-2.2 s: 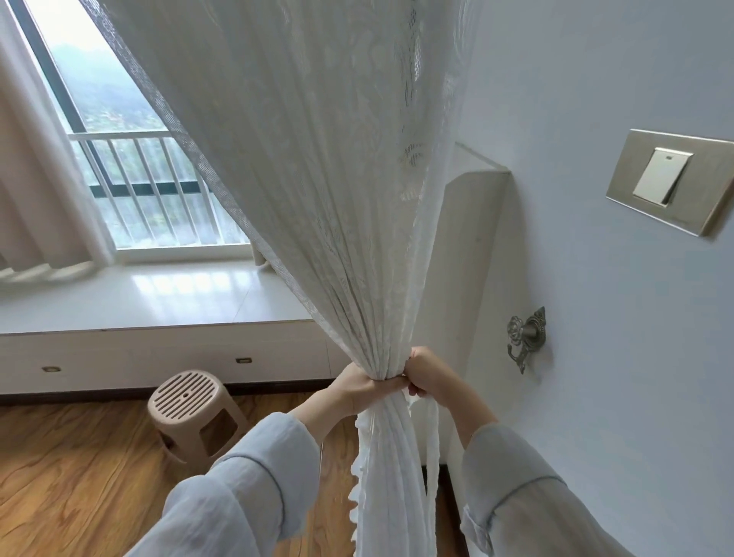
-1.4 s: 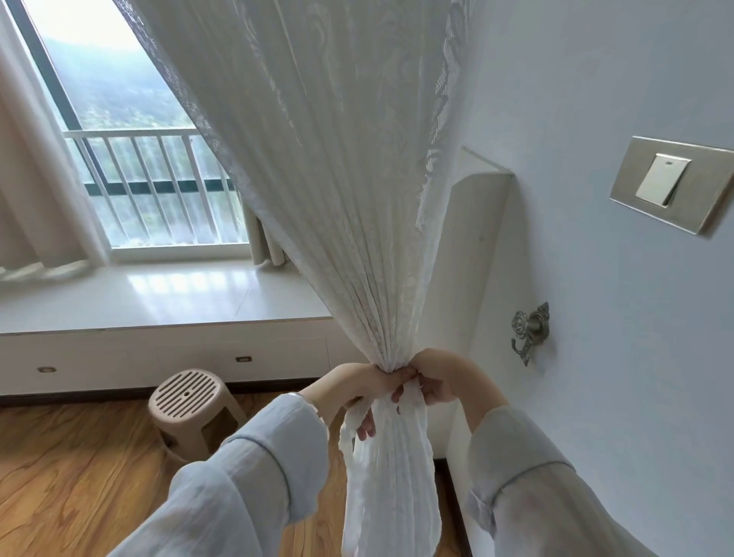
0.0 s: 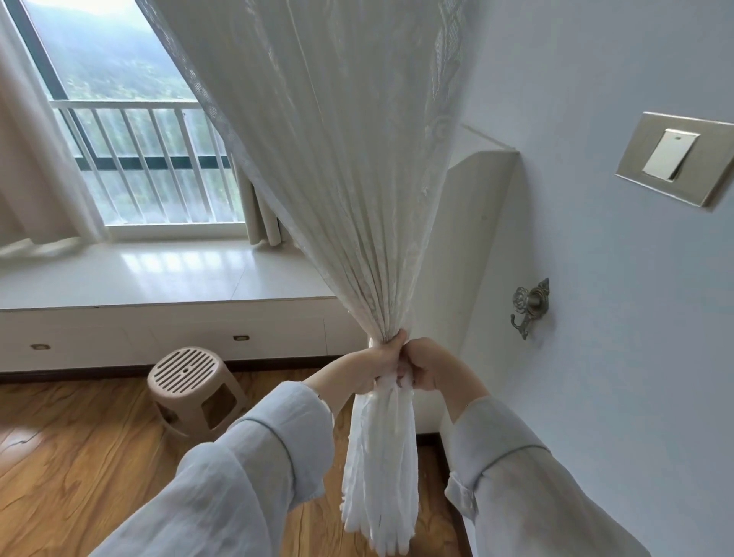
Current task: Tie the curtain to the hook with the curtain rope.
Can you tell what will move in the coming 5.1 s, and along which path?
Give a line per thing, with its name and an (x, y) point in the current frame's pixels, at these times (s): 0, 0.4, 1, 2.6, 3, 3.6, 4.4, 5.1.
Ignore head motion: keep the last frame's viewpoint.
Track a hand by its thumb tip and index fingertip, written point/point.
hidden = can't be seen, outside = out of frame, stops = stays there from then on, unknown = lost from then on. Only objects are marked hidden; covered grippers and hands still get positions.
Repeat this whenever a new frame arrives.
white lace curtain: (349, 184) (350, 207) (355, 207) (343, 209) (342, 216) (337, 217) (341, 210) (347, 205)
white fabric curtain rope: (396, 373) (399, 360) (391, 352) (378, 375) (378, 384) (377, 390) (377, 376) (379, 358)
left hand: (405, 326)/(405, 375) (403, 359)/(385, 370) (384, 359)/(374, 366) (341, 365)/(347, 360) (367, 358)/(376, 351) (362, 370)/(362, 360) (380, 390)/(363, 372) (380, 359)/(351, 379)
right hand: (395, 351)/(382, 363) (398, 355)/(400, 358) (392, 348)/(401, 350) (394, 362)/(383, 352) (380, 371)/(374, 363) (371, 377)/(363, 365) (386, 345)/(386, 355) (402, 339)/(401, 337)

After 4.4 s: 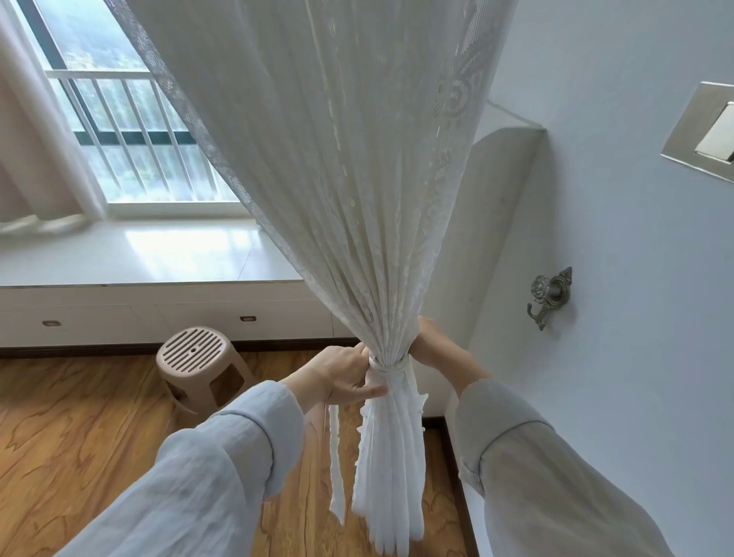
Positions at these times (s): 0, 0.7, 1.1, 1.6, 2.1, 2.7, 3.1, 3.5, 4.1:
white lace curtain: (353, 189) (360, 185) (357, 186) (359, 187) (349, 184) (343, 181) (345, 183) (338, 181) (338, 181)
white fabric curtain rope: (388, 365) (390, 347) (388, 342) (393, 346) (394, 355) (391, 364) (386, 368) stops
left hand: (392, 381)/(374, 360) (392, 349)/(361, 368) (394, 346)/(374, 369) (391, 356)/(407, 363) (389, 352)/(400, 352) (390, 340)/(400, 356) (387, 347)/(382, 364) (384, 354)/(384, 373) (386, 368)/(385, 381)
right hand: (398, 333)/(398, 343) (414, 327)/(413, 324) (410, 344)/(407, 349) (403, 360)/(406, 366) (392, 346)/(394, 360) (383, 355)/(386, 367) (373, 366)/(381, 377) (392, 380)/(398, 371) (391, 363)/(385, 365)

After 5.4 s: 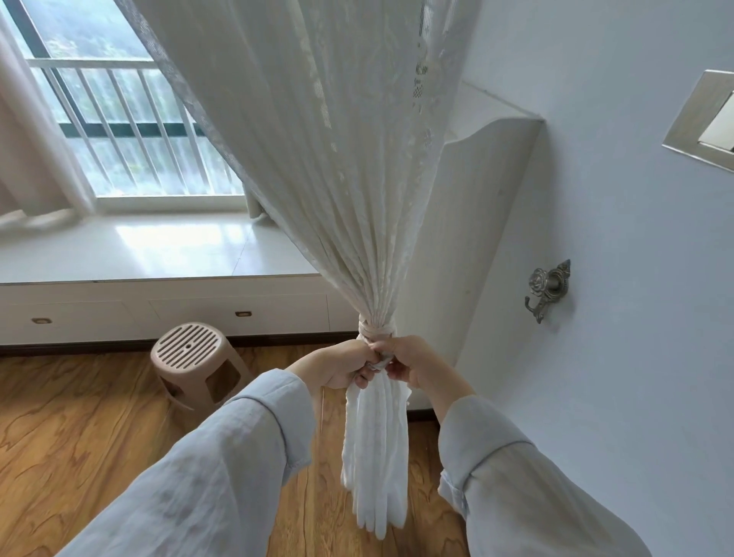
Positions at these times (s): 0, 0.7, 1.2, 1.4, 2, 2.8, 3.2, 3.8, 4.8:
white lace curtain: (337, 172) (335, 169) (320, 170) (327, 169) (323, 168) (315, 165) (316, 165) (318, 165) (325, 169)
white fabric curtain rope: (376, 342) (371, 332) (363, 324) (367, 325) (368, 327) (389, 316) (394, 301) (399, 308) (368, 336)
left hand: (375, 366)/(380, 362) (377, 357)/(378, 353) (368, 345)/(375, 343) (374, 347)/(374, 346) (369, 346)/(378, 348) (366, 344)/(368, 345) (369, 345)/(372, 347) (372, 347)/(372, 347) (371, 357)/(378, 361)
right hand: (367, 353)/(377, 355) (387, 339)/(386, 345) (366, 336)/(383, 342) (381, 340)/(392, 344) (372, 336)/(374, 356) (425, 276)/(415, 278) (418, 244)/(407, 253) (435, 232)/(440, 254) (377, 350)/(391, 368)

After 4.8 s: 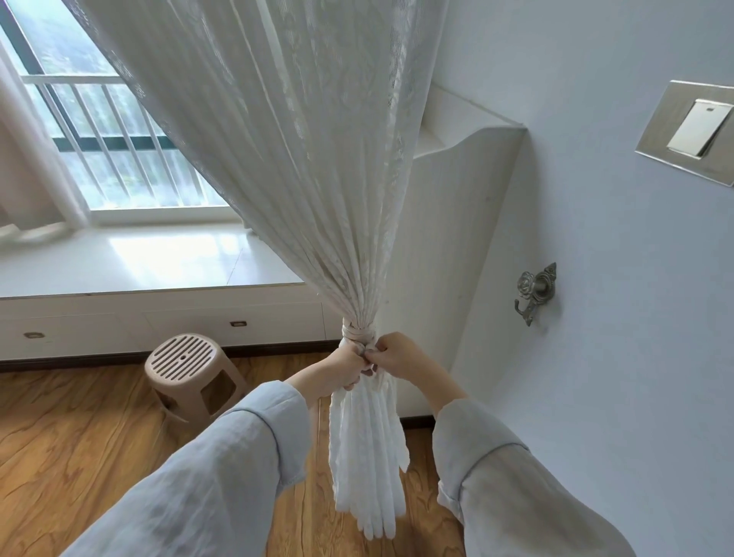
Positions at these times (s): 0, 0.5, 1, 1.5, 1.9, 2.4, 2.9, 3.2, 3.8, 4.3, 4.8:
white lace curtain: (314, 178) (304, 176) (309, 177) (310, 180) (322, 180) (337, 180) (361, 178) (385, 177) (389, 190) (386, 197) (390, 205)
white fabric curtain rope: (360, 341) (364, 341) (363, 332) (369, 332) (389, 328) (433, 324) (474, 310) (482, 298) (491, 300) (486, 306) (494, 315)
left hand: (363, 362)/(370, 366) (348, 355)/(356, 363) (338, 342)/(346, 353) (346, 352)/(353, 359) (384, 360)/(392, 370) (455, 324)/(462, 341) (491, 307)/(498, 306) (509, 299)/(516, 298) (523, 302)/(530, 299) (516, 306)/(525, 305) (503, 319)/(515, 318)
right hand: (369, 355)/(383, 372) (395, 336)/(398, 355) (412, 318)/(414, 332) (413, 320)/(413, 333) (425, 328)/(426, 342) (456, 332)/(452, 343) (504, 313)/(502, 323) (524, 306)/(514, 313) (536, 312)/(541, 312) (540, 321)/(532, 314) (522, 328)/(515, 327)

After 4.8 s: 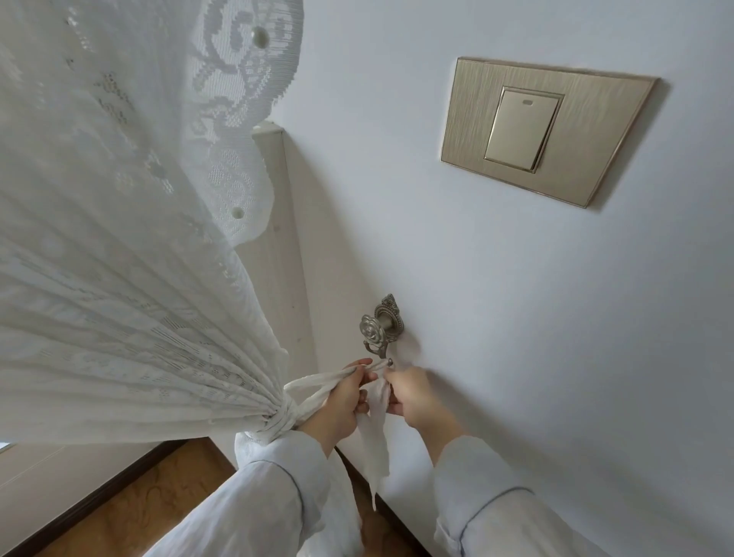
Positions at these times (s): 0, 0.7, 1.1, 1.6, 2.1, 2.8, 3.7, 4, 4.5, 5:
white lace curtain: (126, 299) (107, 304) (107, 305) (90, 312) (82, 304) (105, 292) (134, 278) (151, 270) (150, 281) (143, 286)
white fabric curtain rope: (350, 373) (341, 379) (344, 391) (335, 388) (316, 379) (338, 390) (333, 364) (336, 359) (333, 358) (336, 367)
left hand: (361, 369)/(372, 363) (359, 384)/(356, 385) (368, 368)/(367, 376) (343, 374)/(340, 378) (281, 350)/(283, 345) (369, 367)/(371, 377) (360, 336)/(363, 334) (362, 334)/(368, 337) (362, 333)/(366, 330) (361, 345)/(365, 350)
right hand: (385, 374)/(380, 383) (373, 356)/(364, 352) (377, 370)/(359, 369) (372, 364)/(365, 357) (375, 361)/(372, 360) (371, 361)/(369, 361) (368, 361)/(367, 367) stops

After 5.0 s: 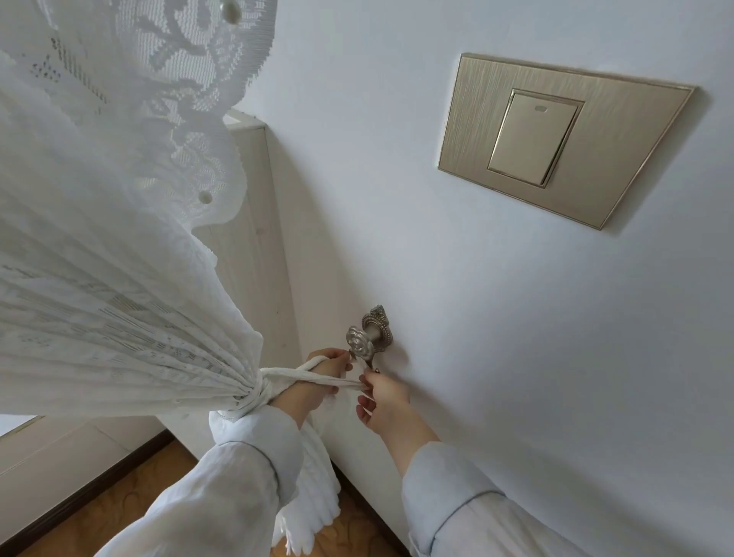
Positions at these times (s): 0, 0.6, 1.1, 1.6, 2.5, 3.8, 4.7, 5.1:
white lace curtain: (109, 293) (72, 317) (66, 319) (67, 329) (75, 329) (69, 326) (67, 331) (88, 335)
white fabric curtain rope: (321, 379) (324, 386) (325, 393) (326, 395) (335, 397) (338, 397) (343, 385) (351, 386)
left hand: (348, 354)/(352, 359) (348, 357)/(342, 377) (352, 370)/(336, 387) (351, 375)/(349, 390) (345, 389)/(370, 371) (347, 394)/(354, 393) (359, 383)/(362, 393) (375, 384)/(382, 401)
right hand: (360, 373)/(358, 381) (364, 375)/(360, 377) (364, 370)/(372, 377) (355, 363)/(350, 376) (377, 371)/(372, 374) (386, 402)/(384, 410) (396, 453)/(392, 446) (361, 436)/(359, 427)

